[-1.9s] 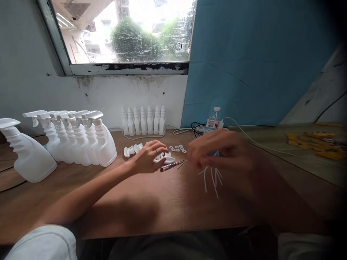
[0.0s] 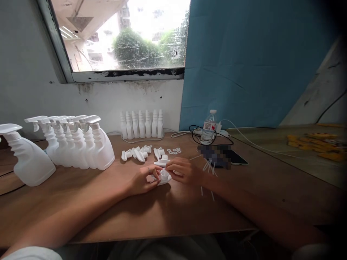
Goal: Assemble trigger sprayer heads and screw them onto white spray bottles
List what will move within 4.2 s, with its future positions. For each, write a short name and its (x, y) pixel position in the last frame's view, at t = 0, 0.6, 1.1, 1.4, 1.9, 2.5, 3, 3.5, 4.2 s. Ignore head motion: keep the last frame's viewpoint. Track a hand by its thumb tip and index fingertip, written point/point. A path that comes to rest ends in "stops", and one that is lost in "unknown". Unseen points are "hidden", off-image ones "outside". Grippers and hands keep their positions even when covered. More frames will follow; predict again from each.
thin white dip tube: (195, 157) (195, 157) (195, 157) (195, 157) (185, 163) (187, 137) (181, 144) (177, 144) (163, 164)
left hand: (159, 181)/(156, 182) (158, 183)/(163, 179) (161, 185)/(165, 178) (161, 184)/(163, 177) (161, 185)/(164, 174) (164, 187)/(168, 175) (164, 188)/(169, 175) (164, 188)/(169, 173) (164, 188)/(169, 179)
right hand: (170, 172)/(167, 173) (168, 180)/(165, 179) (167, 179)/(162, 179) (172, 168)/(167, 166) (195, 159)/(192, 162) (180, 152)/(181, 151) (174, 160)/(175, 160) (169, 166)/(169, 168) (165, 174)/(169, 179)

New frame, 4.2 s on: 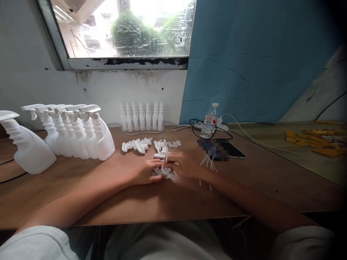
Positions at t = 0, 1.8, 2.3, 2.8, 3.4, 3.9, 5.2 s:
white trigger sprayer head: (165, 173) (193, 133) (222, 110) (299, 52) (173, 106) (163, 117) (167, 119)
thin white dip tube: (166, 154) (221, 102) (225, 103) (230, 105) hidden hidden hidden
white plastic bottle: (161, 117) (167, 116) (160, 148) (159, 146) (164, 151) (163, 157) (163, 159)
left hand: (164, 178)/(169, 170) (164, 128)/(166, 123) (144, 160)/(146, 159) (143, 158)/(145, 157) (152, 173)/(150, 171) (146, 133)/(142, 122) (163, 117)/(162, 118)
right hand: (165, 165)/(169, 170) (201, 133)/(197, 127) unknown

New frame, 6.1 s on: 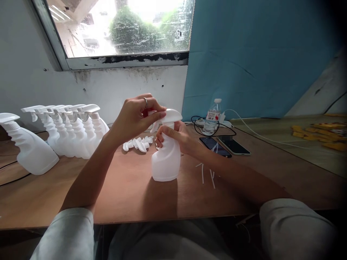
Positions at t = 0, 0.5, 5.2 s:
white plastic bottle: (166, 157) (166, 157) (35, 152)
right hand: (165, 127)/(163, 134) (164, 130)/(164, 134) (158, 116)/(161, 114)

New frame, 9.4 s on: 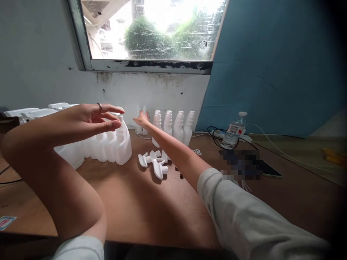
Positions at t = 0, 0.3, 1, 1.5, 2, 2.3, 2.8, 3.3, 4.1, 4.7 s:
white plastic bottle: (145, 119) (145, 115) (145, 120) (146, 128) (147, 128) (149, 130) stops
white plastic bottle: (138, 124) (138, 118) (135, 121) (136, 130) (138, 131) stops
white trigger sprayer head: (187, 164) (187, 164) (187, 164) (187, 164) (187, 164) (187, 164) (187, 164) (188, 162) (192, 173) (190, 179)
small white ring gasket: hidden hidden hidden hidden hidden hidden (194, 154) (201, 164) (196, 166) hidden
small metal screwdriver: (197, 175) (197, 175) (197, 175) (197, 175) (197, 175) (197, 175) (197, 175) (197, 175) (207, 184) (209, 189)
left hand: (119, 125)/(122, 112) (110, 128)/(112, 118) (115, 129)/(117, 116) (124, 132)/(121, 117) (135, 137)/(133, 124) (142, 143)/(141, 129) (191, 167)/(196, 159) (188, 166)/(185, 157) (184, 177)/(189, 171) (188, 185)/(194, 176)
right hand: (136, 119)/(140, 114) (134, 120)/(139, 114) (136, 122)/(140, 121) (135, 130)/(140, 127) (135, 133)/(142, 130) (164, 124)/(166, 131) (200, 156)/(190, 152) (201, 165)/(197, 162) (202, 171)/(194, 169) (197, 181)/(192, 177)

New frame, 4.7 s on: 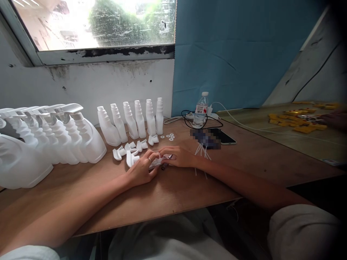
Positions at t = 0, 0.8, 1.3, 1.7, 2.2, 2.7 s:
right hand: (162, 162)/(159, 159) (163, 162)/(160, 160) (164, 163)/(160, 161) (163, 164)/(160, 162) (162, 166)/(160, 158) (191, 148)/(190, 148)

